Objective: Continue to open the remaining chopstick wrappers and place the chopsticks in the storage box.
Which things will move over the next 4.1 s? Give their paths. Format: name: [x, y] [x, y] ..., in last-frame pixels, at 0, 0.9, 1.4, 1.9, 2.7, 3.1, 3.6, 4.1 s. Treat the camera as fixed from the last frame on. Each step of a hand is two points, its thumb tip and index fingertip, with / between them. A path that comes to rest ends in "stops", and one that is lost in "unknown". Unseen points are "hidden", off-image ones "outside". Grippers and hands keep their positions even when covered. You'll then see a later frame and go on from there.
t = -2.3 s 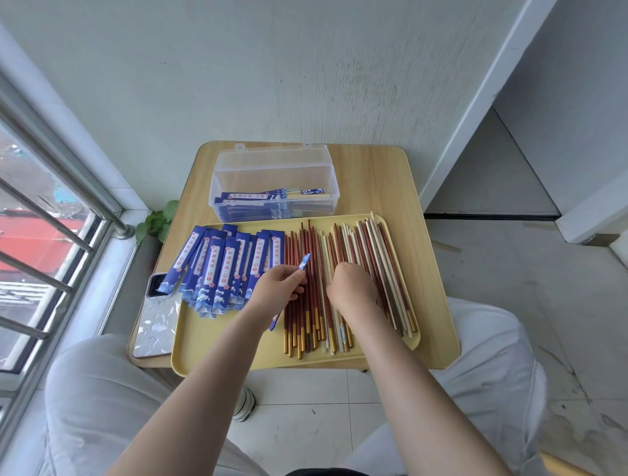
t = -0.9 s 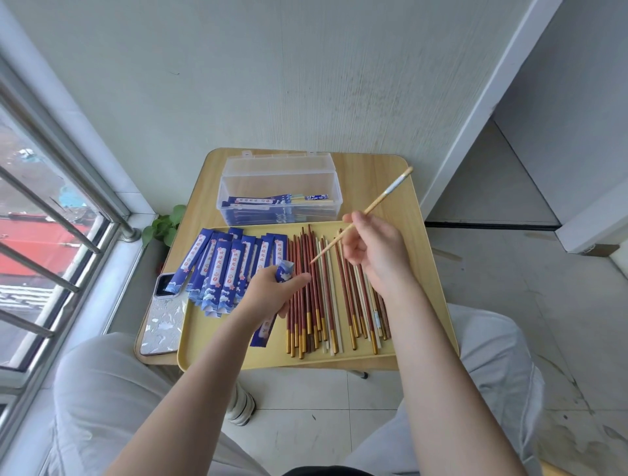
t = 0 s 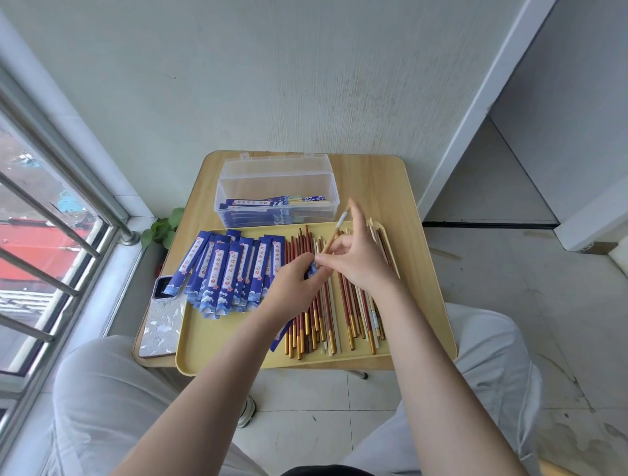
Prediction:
blue paper chopstick sleeve: [294, 309] [287, 332] [286, 333] [286, 331] [285, 323] [277, 267] [264, 206] [255, 197]
light bamboo chopstick with blue band: [327, 249] [299, 282] [298, 283] [296, 281] [300, 281] [293, 243] [287, 198] [277, 191]
light bamboo chopstick with blue band: hidden [358, 298] [352, 282] [334, 230] [347, 228] [307, 234] [289, 200] [277, 192]
left hand: [330, 265]/[320, 276] [303, 274]/[308, 288] [301, 274]/[307, 289] [295, 269]/[304, 288] [303, 257]/[309, 294] [296, 233]/[300, 258] [294, 188]/[283, 206] [268, 198]/[263, 191]
right hand: [316, 255]/[349, 200] [357, 287]/[359, 286] [344, 270]/[348, 278] [328, 233]/[324, 229] [350, 218]/[345, 223] [324, 208]/[343, 196] [328, 177]/[326, 179] [323, 179]/[321, 182]

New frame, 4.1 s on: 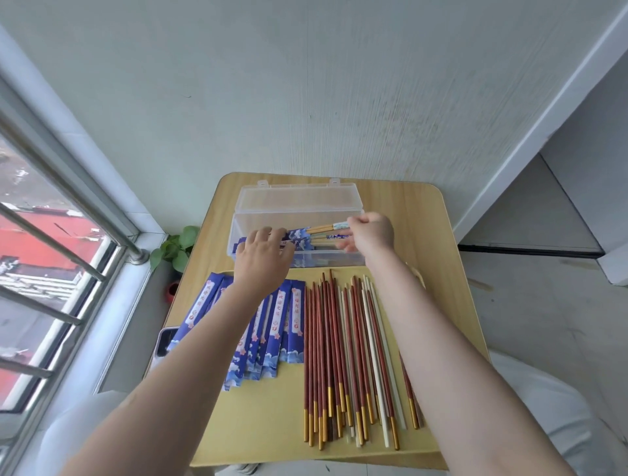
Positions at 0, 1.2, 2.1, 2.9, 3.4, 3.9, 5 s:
light bamboo chopstick with blue band: [300, 236] [304, 245] stops
blue paper chopstick sleeve: hidden [278, 324] [276, 327] [288, 366] [274, 338] [276, 323] [325, 329]
red chopstick with gold end: hidden hidden [342, 346] [368, 280] [404, 283] [389, 288] [374, 291]
left hand: [289, 240]/[283, 229] [284, 239]/[265, 239] [267, 320]/[269, 316] [312, 329]/[309, 337] [262, 303]/[264, 317] [268, 302]/[275, 317] [324, 326]/[333, 359]
right hand: [353, 220]/[350, 222] [333, 235]/[333, 245] [335, 327]/[341, 321] [363, 290]/[355, 282] [391, 282]/[387, 288] [375, 289]/[371, 293] [356, 302]/[363, 287]

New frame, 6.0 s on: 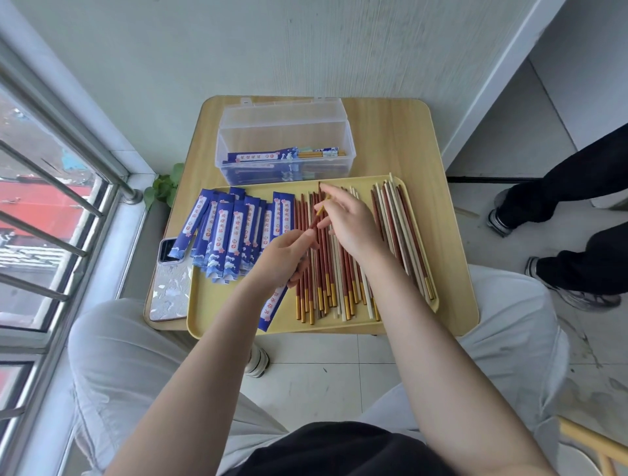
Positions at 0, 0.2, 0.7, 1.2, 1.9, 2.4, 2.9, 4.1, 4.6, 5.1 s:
blue paper chopstick sleeve: [279, 292] [276, 292] [281, 297] [279, 296] [283, 286] [280, 279] [282, 271] [264, 147] [267, 146] [264, 151]
red chopstick with gold end: [305, 243] [288, 243] [289, 253] [288, 252] [294, 250] [295, 242] [308, 233] [288, 147] [295, 148] [290, 146]
red chopstick with gold end: hidden [322, 238] [321, 239] [328, 230] [356, 176] [347, 170] [320, 210] [288, 148] [295, 150] [290, 148]
left hand: [311, 230]/[316, 249] [293, 230]/[301, 239] [293, 249]/[294, 248] [287, 248]/[293, 248] [297, 220]/[312, 248] [297, 213]/[312, 243] [311, 212]/[319, 238] [281, 151]/[271, 150] [278, 154]/[263, 154] [271, 205]/[265, 207]
right hand: [328, 202]/[321, 184] [324, 235]/[329, 234] [317, 248]/[332, 230] [331, 225]/[318, 224] [363, 161]/[354, 170] [348, 160]/[345, 168] [343, 156]/[362, 133] [346, 126]/[332, 118] [340, 144]/[341, 152] [311, 214]/[325, 220]

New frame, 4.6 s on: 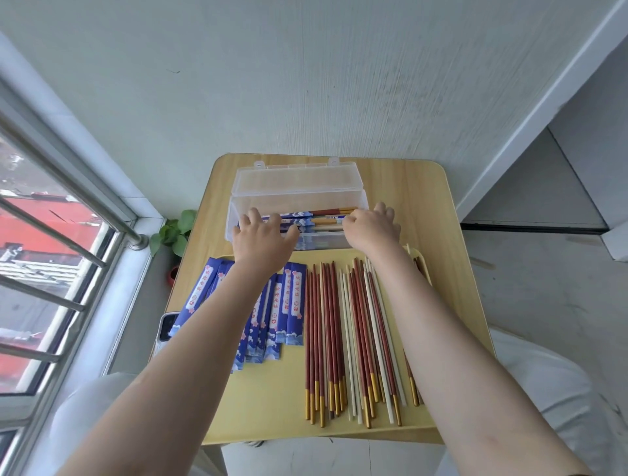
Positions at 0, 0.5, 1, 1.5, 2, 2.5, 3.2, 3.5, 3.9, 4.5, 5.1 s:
blue paper chopstick sleeve: [296, 303] [296, 303] [298, 296] [321, 315] [331, 296] [304, 289] [283, 345] [289, 349] [289, 352] [295, 353] [297, 357]
red chopstick with gold end: hidden hidden hidden hidden hidden hidden [337, 333] [343, 314] [371, 241] [383, 259] [336, 295]
left hand: [290, 226]/[274, 222] [281, 282]/[275, 284] [285, 303]/[282, 284] [318, 323]/[317, 319] [306, 305]/[305, 287] [303, 286]/[298, 279] [304, 324]/[294, 316] [298, 320]/[306, 320] [313, 333]/[313, 315] [318, 339]/[315, 326] [320, 340]/[318, 324]
right hand: [355, 215]/[355, 220] [324, 293]/[339, 300] [326, 313]/[342, 319] [325, 279]/[322, 291] [349, 282]/[356, 275] [321, 300]/[322, 303] [329, 319]/[340, 320] [338, 296]/[340, 281] [367, 265]/[360, 265] [374, 262]/[366, 274] [361, 260]/[362, 254]

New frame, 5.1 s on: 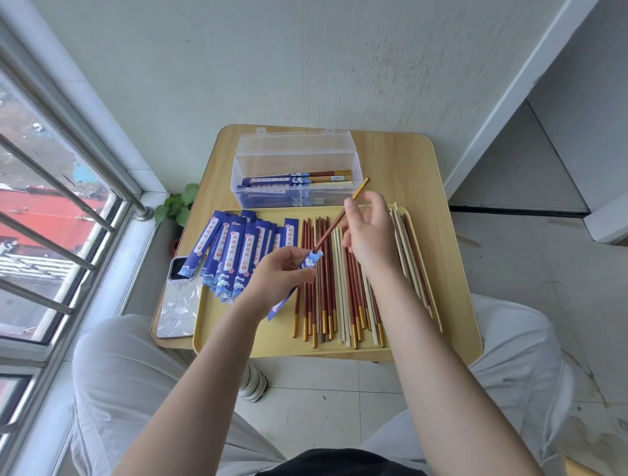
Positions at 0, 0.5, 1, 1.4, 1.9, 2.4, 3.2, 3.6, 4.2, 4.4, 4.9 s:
blue paper chopstick sleeve: [293, 286] [287, 291] [283, 305] [285, 304] [284, 306] [282, 299] [289, 293] [288, 284] [286, 193] [303, 161] [275, 175]
red chopstick with gold end: [329, 233] [302, 249] [296, 266] [298, 265] [296, 266] [298, 254] [315, 256] [313, 259] [317, 187] [328, 159] [300, 173]
red chopstick with gold end: hidden hidden hidden hidden [330, 279] [340, 194] [341, 203] [320, 246] [317, 184] [328, 156] [300, 169]
left hand: [314, 272]/[313, 258] [310, 265]/[303, 258] [299, 276]/[292, 269] [301, 275]/[294, 266] [299, 278]/[297, 274] [307, 265]/[298, 271] [323, 266]/[311, 275] [323, 266]/[316, 274] [327, 196]/[311, 184] [309, 177]/[292, 148] [302, 186]/[289, 169]
right hand: [350, 199]/[352, 197] [342, 213]/[350, 197] [322, 271]/[332, 271] [330, 268]/[338, 267] [324, 271]/[334, 277] [339, 202]/[335, 200] [328, 212]/[330, 206] [352, 194]/[346, 184] [370, 171]/[365, 171] [383, 159]/[382, 158] [358, 153]/[351, 151]

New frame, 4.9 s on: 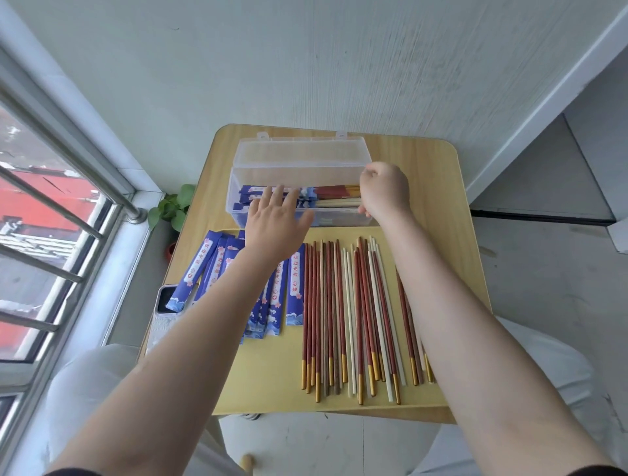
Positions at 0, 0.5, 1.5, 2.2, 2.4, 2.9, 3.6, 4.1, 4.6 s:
blue paper chopstick sleeve: hidden hidden [237, 277] [279, 271] [285, 271] [298, 278] [270, 305] [272, 292] [273, 297]
blue paper chopstick sleeve: hidden hidden hidden [286, 278] [289, 277] [298, 288] [293, 273] [287, 282] [287, 282]
left hand: [309, 207]/[294, 184] [314, 199]/[294, 186] [238, 278]/[237, 259] [246, 257]/[251, 267] [249, 268]/[249, 271] [291, 267]/[288, 250] [277, 266]/[294, 281] [279, 261]/[289, 271] [280, 262]/[289, 268]
right hand: [375, 170]/[366, 166] [345, 192]/[348, 192] [317, 295]/[326, 293] [307, 269]/[303, 271] [312, 282]/[314, 267] [325, 266]/[327, 262] [308, 288]/[298, 294] [295, 319]/[311, 297] [311, 308]/[315, 284]

